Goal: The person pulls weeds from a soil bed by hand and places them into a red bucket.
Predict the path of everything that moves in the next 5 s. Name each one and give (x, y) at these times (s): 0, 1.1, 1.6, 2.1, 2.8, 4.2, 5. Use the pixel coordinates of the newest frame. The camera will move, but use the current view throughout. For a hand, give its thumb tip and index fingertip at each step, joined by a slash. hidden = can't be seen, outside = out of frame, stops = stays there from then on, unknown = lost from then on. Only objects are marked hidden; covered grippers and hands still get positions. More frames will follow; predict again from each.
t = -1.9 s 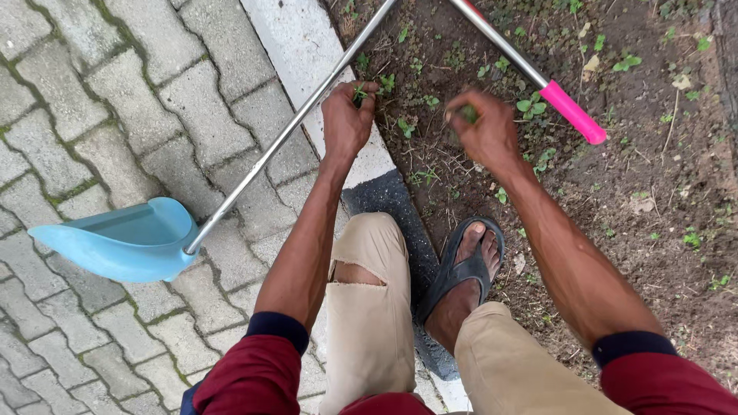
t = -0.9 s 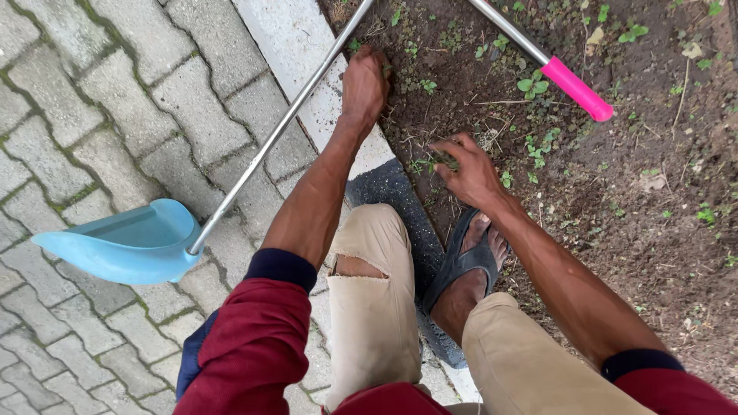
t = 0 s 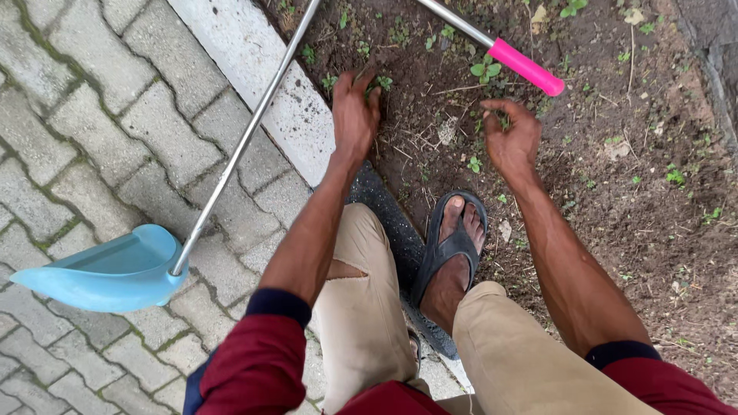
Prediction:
small bunch of green weeds: (371, 92) hidden (389, 84) (402, 95) (358, 123) (367, 131) (423, 136)
handful of leafy green weeds: (500, 120) (501, 90) (519, 91) (442, 125) (439, 89) (522, 80) (473, 151)
left hand: (371, 92)/(371, 75) (429, 81)/(429, 51) (390, 90)/(395, 77) (404, 95)/(404, 70) (369, 119)/(369, 110) (374, 128)/(378, 117) (418, 143)/(425, 130)
right hand: (491, 115)/(484, 102) (488, 94)/(492, 73) (495, 88)/(496, 76) (435, 130)/(432, 120) (429, 77)/(425, 82) (499, 71)/(504, 59) (465, 154)/(461, 140)

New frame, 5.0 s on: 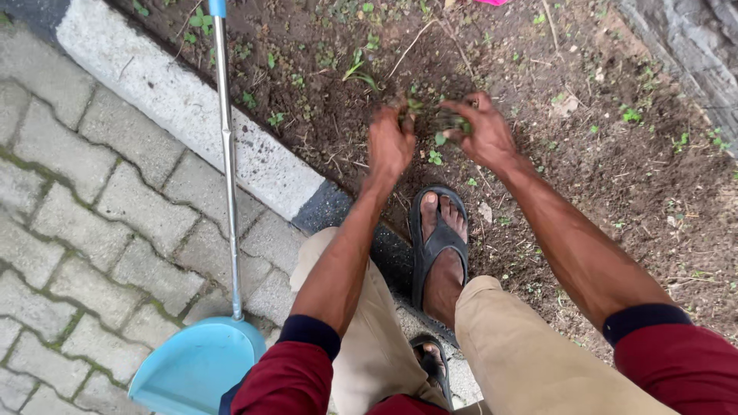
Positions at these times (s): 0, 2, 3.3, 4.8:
left hand: (404, 119)/(410, 106) outside (366, 24)/(381, 14) (394, 92)/(398, 85)
right hand: (452, 126)/(446, 112) outside (475, 2)/(457, 2) (479, 24)/(469, 22)

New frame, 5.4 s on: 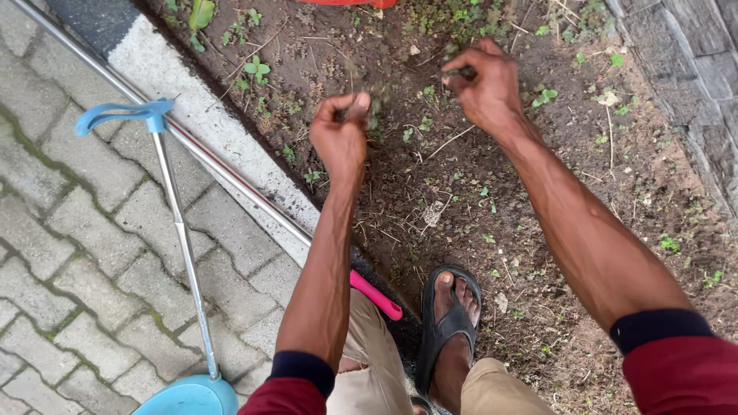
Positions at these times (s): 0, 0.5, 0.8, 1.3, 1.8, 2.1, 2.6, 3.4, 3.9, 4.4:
bunch of small weeds and twigs: (352, 113) (376, 122) (389, 126) (351, 129) (315, 132) (320, 129) (340, 119) (335, 108) (291, 152) (294, 159)
handful of muddy weeds: (464, 73) (428, 119) (463, 108) (458, 101) (428, 106) (408, 120) (405, 103) (400, 75) (351, 85) (360, 128)
left hand: (364, 105)/(363, 102) (384, 75)/(399, 53) (382, 119)/(392, 126) (370, 135)/(376, 116) (325, 122)/(326, 119) (316, 130)/(311, 104) (344, 109)/(345, 116) (319, 99)/(327, 98) (304, 148)/(305, 144) (308, 149)/(306, 139)
right hand: (461, 69)/(447, 64) (422, 122)/(420, 120) (454, 100)/(442, 91) (455, 96)/(440, 89) (415, 112)/(407, 106) (403, 114)/(392, 106) (374, 113)/(360, 94) (382, 79)/(378, 76) (351, 93)/(340, 85) (359, 132)/(343, 120)

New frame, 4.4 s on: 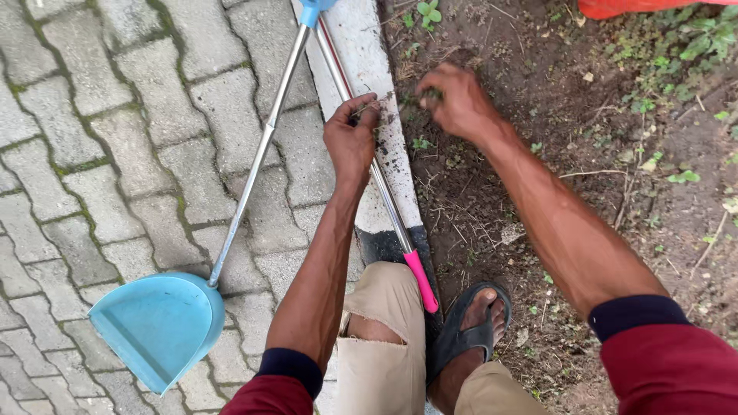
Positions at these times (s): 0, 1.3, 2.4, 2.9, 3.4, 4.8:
bunch of small weeds and twigs: (357, 116) (463, 110) (614, 72) (597, 71) (650, 9) hidden
handful of muddy weeds: (430, 97) (673, 145) outside (733, 39) (688, 51) hidden
left hand: (375, 108)/(374, 97) (463, 109)/(466, 94) (629, 83)/(626, 79) (594, 80)/(616, 66) (638, 10)/outside unknown
right hand: (428, 101)/(415, 84) (651, 142)/(668, 130) outside (729, 48)/(736, 19) (691, 42)/(682, 38) outside

